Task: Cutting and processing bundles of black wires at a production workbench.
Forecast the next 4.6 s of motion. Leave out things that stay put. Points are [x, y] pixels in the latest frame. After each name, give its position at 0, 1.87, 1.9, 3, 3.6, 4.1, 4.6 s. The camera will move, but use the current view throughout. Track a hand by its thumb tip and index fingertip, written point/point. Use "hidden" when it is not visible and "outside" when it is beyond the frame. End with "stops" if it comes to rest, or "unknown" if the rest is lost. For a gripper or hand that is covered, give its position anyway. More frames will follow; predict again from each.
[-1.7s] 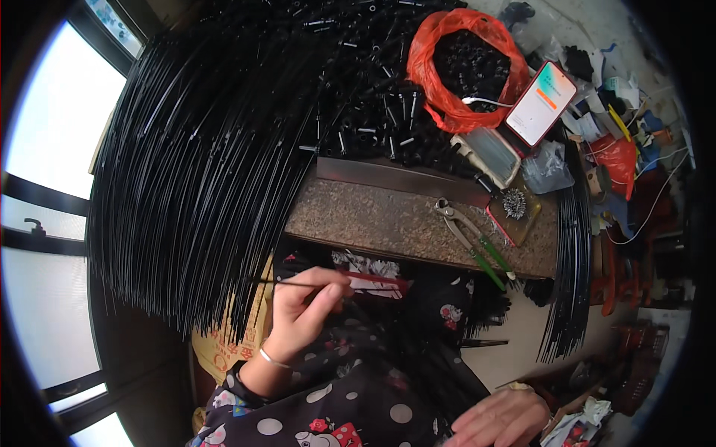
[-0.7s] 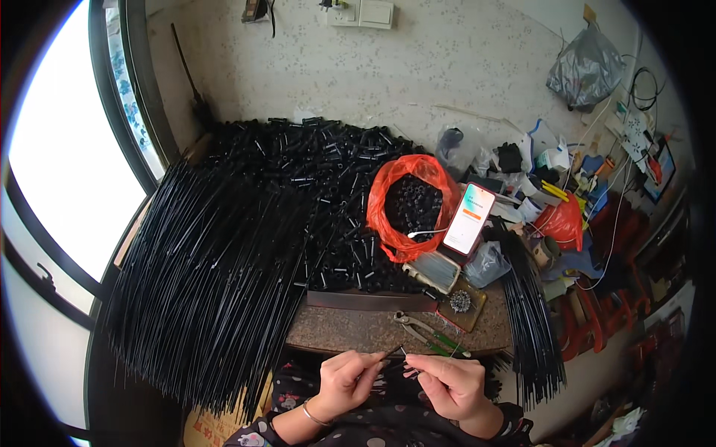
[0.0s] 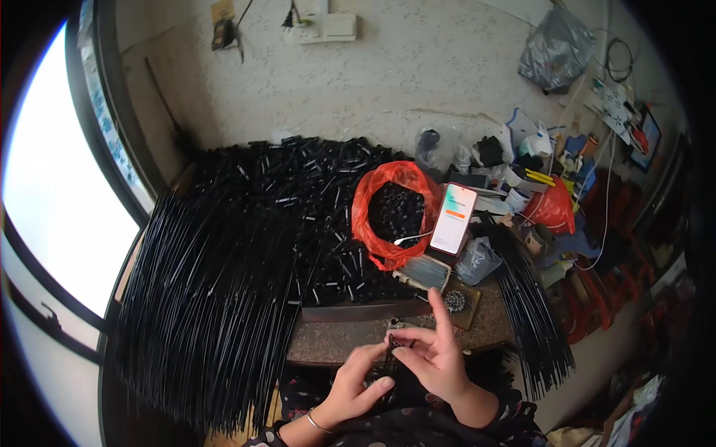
bundle of black wire ribs: [392, 363] [390, 337] [390, 337] [396, 362] [375, 383] [379, 388] [401, 356]
black plastic hub cap: hidden hidden hidden hidden [377, 358] [381, 371] [418, 345]
left hand: [389, 375]/[388, 350] [381, 324]/[380, 317] [370, 303]/[372, 301] [397, 295]/[403, 288] [363, 361]/[371, 350] [370, 372]/[376, 366] [384, 357]/[380, 349]
right hand: [397, 355]/[432, 294] [445, 251]/[450, 231] [442, 255]/[445, 239] [409, 344]/[405, 337] [390, 376]/[385, 369] [389, 378]/[395, 367] [417, 355]/[412, 335]

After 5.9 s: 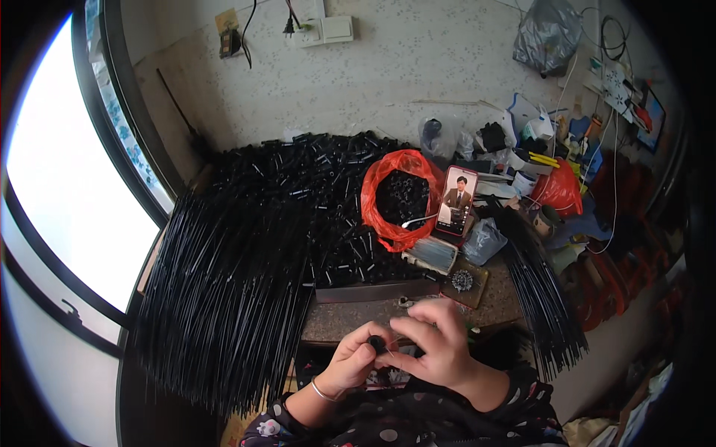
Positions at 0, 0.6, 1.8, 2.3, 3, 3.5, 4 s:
bundle of black wire ribs: [378, 363] [349, 357] [338, 347] [358, 341] [370, 345] [355, 341] [372, 337]
green-handled pincers: [430, 313] [430, 313] [409, 347] [410, 366] [411, 363] [458, 277] [442, 283]
black plastic hub cap: [377, 344] [345, 344] [333, 333] [349, 328] [363, 331] [358, 327] [373, 323]
left hand: [365, 346]/[391, 344] [367, 350]/[368, 348] [363, 332]/[357, 304] [392, 364]/[373, 300] [404, 339]/[392, 310] [389, 324]/[380, 305] [401, 318]/[396, 309]
right hand: [387, 356]/[401, 319] [444, 344]/[443, 318] [444, 349]/[448, 329] [429, 389]/[424, 378] [429, 391]/[408, 372] [466, 296]/[471, 289] [467, 288]/[464, 284]

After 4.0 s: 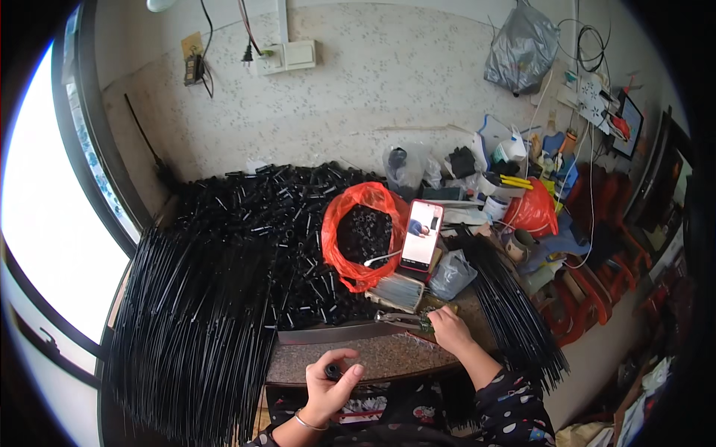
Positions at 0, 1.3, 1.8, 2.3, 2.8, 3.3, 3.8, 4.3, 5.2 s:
bundle of black wire ribs: [335, 382] [364, 388] [353, 396] [318, 395] [316, 394] [309, 392] [298, 395] [299, 399] hidden
green-handled pincers: [408, 321] [450, 298] [418, 339] [407, 338] [373, 410] [366, 405] [354, 404] [356, 402] [379, 372]
black plastic hub cap: [332, 371] [364, 378] [354, 387] [316, 385] [313, 384] [306, 382] [293, 385] [294, 390] hidden
left hand: [361, 367]/[356, 357] [394, 380]/[383, 355] [390, 390]/[366, 352] [348, 393]/[340, 352] [352, 392]/[341, 366] [346, 384]/[333, 371] [337, 400]/[320, 373] [329, 396]/[322, 375] [329, 373]/[330, 327]
right hand: [436, 323]/[432, 319] [416, 337]/[423, 331] [375, 388]/[385, 369] [382, 391]/[385, 384] [393, 433]/[370, 419] [380, 432]/[368, 408] [372, 420]/[362, 399] [377, 421]/[364, 396] [478, 345]/[490, 323]

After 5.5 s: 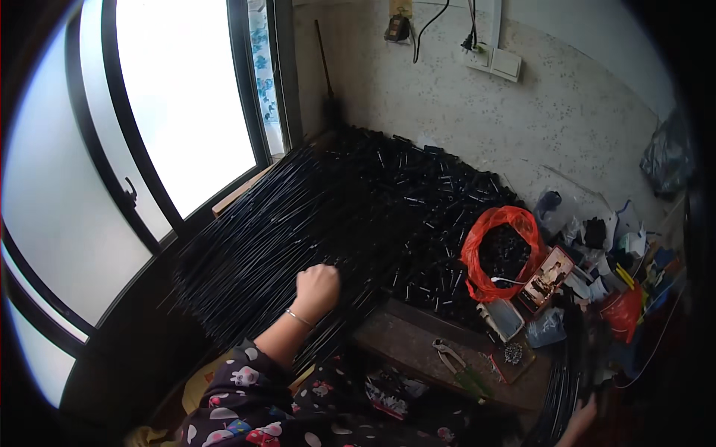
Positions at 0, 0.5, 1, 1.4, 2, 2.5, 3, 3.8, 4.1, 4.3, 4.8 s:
bundle of black wire ribs: hidden [324, 261] [336, 192] [446, 212] [441, 243] [458, 268] [470, 271] [490, 271] [469, 269] [465, 317] [441, 358]
left hand: [332, 283]/[329, 283] [315, 277]/[308, 277] [338, 209]/[338, 218] [458, 209]/[453, 220] [427, 236]/[461, 258] [374, 273]/[368, 266] [303, 225]/[298, 223] [414, 286]/[418, 269] [481, 291]/[491, 292] [469, 344]/[480, 341] [432, 382]/[445, 367]
right hand: [582, 403]/[593, 396] [469, 391]/[474, 380] [470, 385]/[472, 373] [475, 393]/[481, 380] [422, 351]/[428, 337] [449, 358]/[443, 350] [456, 357]/[451, 350] [472, 341]/[468, 337] [425, 377]/[431, 364] [473, 369]/[458, 357] [519, 311]/[486, 297]

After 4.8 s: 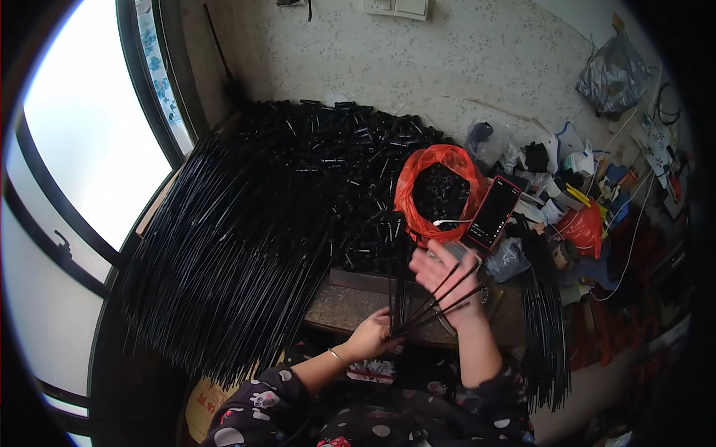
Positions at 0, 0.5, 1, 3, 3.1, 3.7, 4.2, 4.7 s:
bundle of black wire ribs: [403, 318] [388, 307] [388, 300] [395, 286] [395, 287] [389, 281] [382, 306] [381, 308]
left hand: [403, 344]/[412, 326] [386, 357]/[397, 353] [392, 356]/[407, 339] [424, 337]/[429, 324] [425, 340]/[431, 326] [395, 347]/[404, 307] [369, 361]/[387, 328] [377, 372]/[383, 331]
right hand: [472, 253]/[432, 245] [403, 275]/[382, 288] [395, 350]/[389, 336] [450, 331]/[441, 321] [450, 332]/[441, 322] [420, 369]/[405, 359] [458, 263]/[460, 262] [420, 281]/[414, 276]

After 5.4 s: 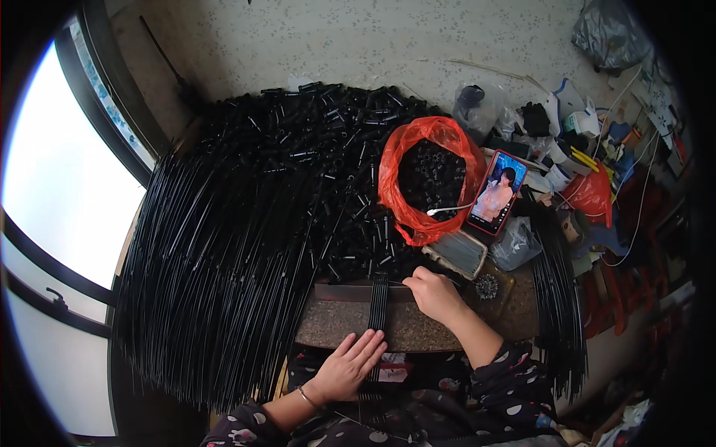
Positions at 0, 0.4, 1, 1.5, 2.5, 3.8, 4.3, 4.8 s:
left hand: [377, 380]/[384, 343] [370, 374]/[384, 342] [367, 381]/[384, 341] [368, 373]/[383, 340] [370, 383]/[382, 349] [368, 381]/[385, 349] [368, 380]/[384, 348] [384, 396]/[388, 352]
right hand: [416, 287]/[411, 285] [413, 289]/[407, 284] [424, 292]/[417, 286] [409, 285]/[401, 280] [444, 265]/[444, 263] [412, 285]/[408, 284] [410, 286]/[408, 282] [382, 439]/[366, 420]

